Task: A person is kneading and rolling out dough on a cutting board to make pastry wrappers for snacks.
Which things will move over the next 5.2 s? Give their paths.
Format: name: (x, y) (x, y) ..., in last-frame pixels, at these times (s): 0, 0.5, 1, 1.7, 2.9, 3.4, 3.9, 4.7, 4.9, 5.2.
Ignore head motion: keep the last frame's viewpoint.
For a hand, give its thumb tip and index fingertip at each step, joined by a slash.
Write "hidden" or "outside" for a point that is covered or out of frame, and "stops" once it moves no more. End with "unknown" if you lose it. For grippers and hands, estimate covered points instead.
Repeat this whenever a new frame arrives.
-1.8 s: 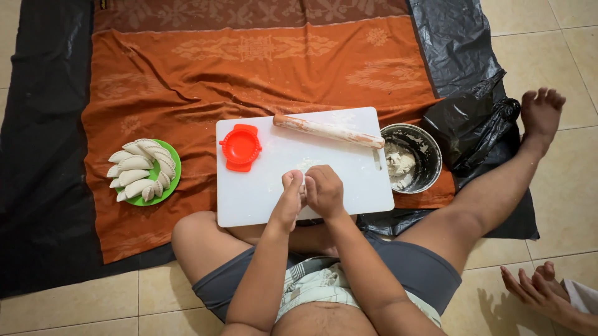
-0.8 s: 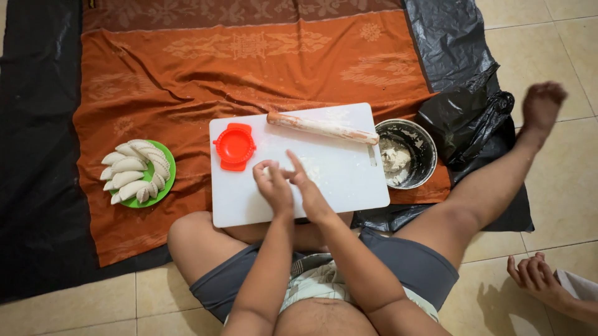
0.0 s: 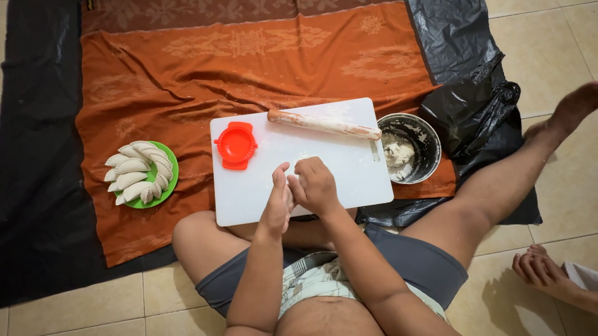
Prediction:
small white dough ball: (291, 170) (306, 170) (309, 175) (315, 182) hidden (319, 178) (315, 181) (307, 186) (311, 181) (272, 167)
left hand: (275, 170)/(288, 163) (301, 170)/(298, 158) (274, 163)/(279, 185) (289, 171)/(285, 171) (302, 174)/(287, 168) (305, 180)/(292, 165) (271, 162)/(277, 169) (293, 176)/(290, 172) (295, 171)/(292, 166) (280, 162)/(278, 155)
right hand: (286, 174)/(297, 176) (318, 153)/(309, 150) (291, 181)/(281, 167) (293, 179)/(314, 174) (300, 177)/(297, 184) (303, 168)/(313, 172) (319, 178)/(294, 156) (292, 178)/(304, 180) (292, 178)/(313, 173) (312, 175)/(296, 150)

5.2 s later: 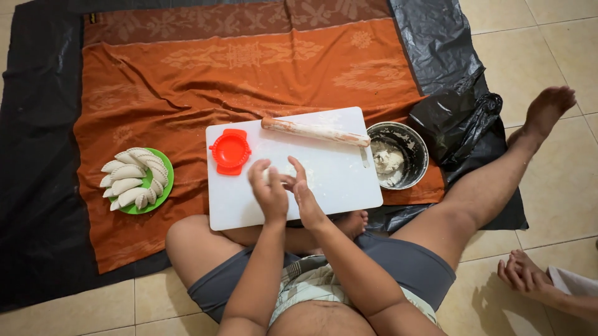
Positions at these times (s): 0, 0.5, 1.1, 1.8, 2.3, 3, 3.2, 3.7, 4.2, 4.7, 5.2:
small white dough ball: (266, 175) (283, 188) (316, 184) (256, 185) (260, 182) (265, 179) (272, 180) (291, 184) (311, 188) (257, 177) (279, 190)
left hand: (274, 170)/(272, 163) (272, 166)/(285, 191) (288, 178)/(293, 175) (264, 167)/(269, 190) (279, 174)/(283, 171) (254, 167)/(265, 175) (265, 168)/(270, 191) (273, 173)/(276, 170) (278, 175)/(279, 168) (265, 166)/(266, 168) (266, 166)/(282, 172)
right hand: (305, 181)/(289, 158) (289, 194)/(280, 174) (298, 173)/(309, 177) (288, 183)/(281, 176) (298, 179)/(291, 181) (285, 191)/(275, 167) (293, 182)/(282, 171) (301, 187)/(290, 181) (289, 182)/(304, 192) (297, 181)/(279, 160) (287, 200)/(273, 177)

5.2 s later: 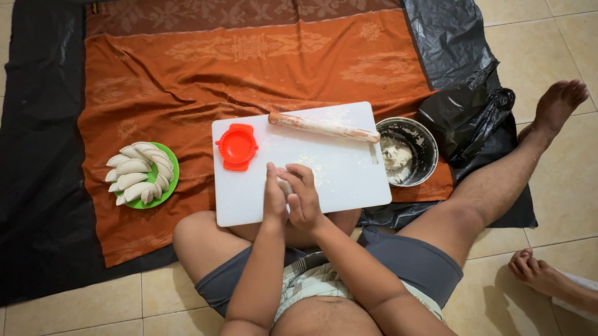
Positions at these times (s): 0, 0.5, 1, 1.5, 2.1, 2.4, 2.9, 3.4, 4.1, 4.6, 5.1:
small white dough ball: (284, 187) (311, 187) (261, 173) (291, 187) (322, 181) (306, 177) (303, 177) (299, 177) hidden hidden hidden
left hand: (271, 162)/(286, 168) (284, 170)/(284, 169) (267, 158)/(270, 167) (279, 156)/(295, 164) (276, 169)/(286, 169) (301, 175)/(294, 162) (272, 161)/(278, 182) (300, 173)/(294, 166) (266, 169)/(270, 174) (285, 167)/(286, 168) (284, 169)/(279, 164)
right hand: (292, 197)/(278, 173) (289, 184)/(306, 186) (305, 181)/(283, 157) (299, 198)/(283, 173) (305, 173)/(312, 181) (320, 160)/(309, 160) (297, 179)/(287, 174) (306, 168)/(301, 172) (311, 177)/(285, 160) (302, 188)/(285, 180) (311, 167)/(309, 186)

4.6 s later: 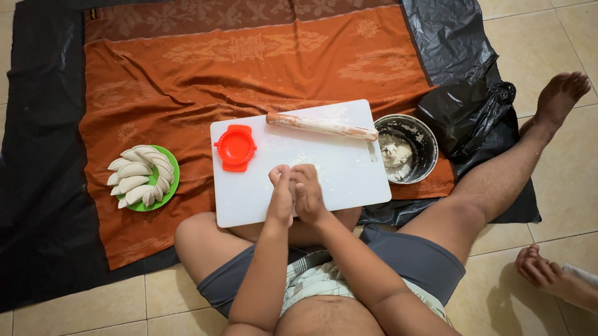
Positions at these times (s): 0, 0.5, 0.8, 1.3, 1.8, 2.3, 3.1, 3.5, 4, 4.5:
small white dough ball: hidden hidden (285, 170) (273, 186) (282, 177) (290, 168) (307, 176) (315, 179) (275, 177) hidden
left hand: (284, 165)/(286, 166) (282, 167)/(278, 162) (291, 170)/(283, 160) (264, 167)/(276, 191) (295, 169)/(301, 167) (293, 170)/(289, 161) (286, 165)/(285, 165) (291, 167)/(283, 163) (265, 162)/(277, 174) (284, 162)/(285, 163)
right hand: (300, 186)/(283, 178) (310, 164)/(309, 183) (314, 165)/(294, 160) (290, 199)/(275, 176) (299, 170)/(308, 164) (311, 167)/(298, 155) (300, 175)/(295, 180) (295, 177)/(316, 172) (303, 175)/(288, 159) (297, 176)/(291, 183)

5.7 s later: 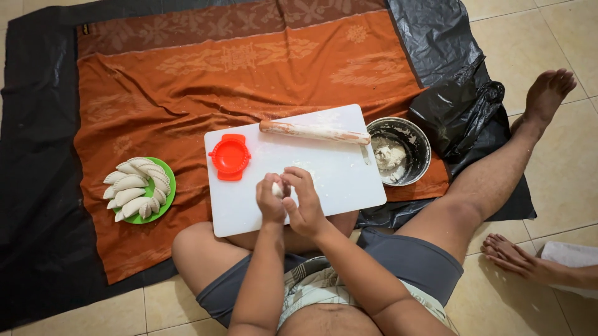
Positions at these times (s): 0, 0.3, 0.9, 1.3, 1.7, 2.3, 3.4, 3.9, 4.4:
small white dough ball: (278, 189) (291, 184) (316, 175) (265, 179) (284, 187) (303, 189) (285, 182) (304, 185) (255, 180)
left hand: (268, 173)/(282, 189) (286, 172)/(282, 168) (288, 181)/(286, 173) (254, 164)/(264, 177) (261, 169)/(288, 180) (288, 176)/(289, 177) (270, 170)/(282, 171) (290, 178)/(291, 181) (262, 169)/(259, 165)
right hand: (283, 199)/(278, 177) (298, 173)/(298, 179) (304, 169)/(312, 166) (283, 193)/(275, 168) (288, 192)/(282, 172) (285, 186)/(300, 189) (290, 182)/(278, 172) (286, 179)/(298, 191) (299, 185)/(280, 161)

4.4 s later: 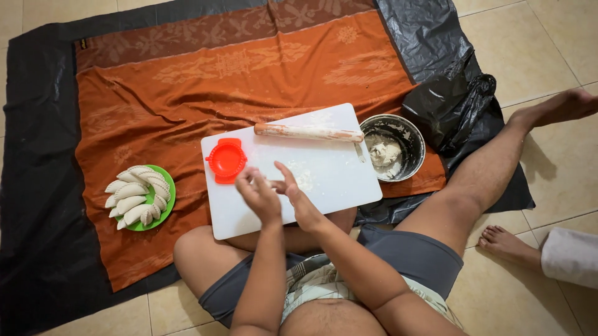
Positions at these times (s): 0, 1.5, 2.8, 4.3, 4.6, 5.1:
small white dough ball: (253, 183) (274, 176) (313, 176) (314, 180) (264, 183) (275, 193)
left hand: (260, 172)/(256, 168) (278, 176)/(271, 164) (288, 177)/(287, 169) (284, 181)/(283, 176) (270, 178)/(259, 168) (258, 177)/(280, 198)
right hand: (295, 186)/(277, 164) (295, 181)/(284, 163) (298, 169)/(309, 166) (293, 180)/(310, 176) (300, 183)/(283, 164) (290, 201)/(279, 174)

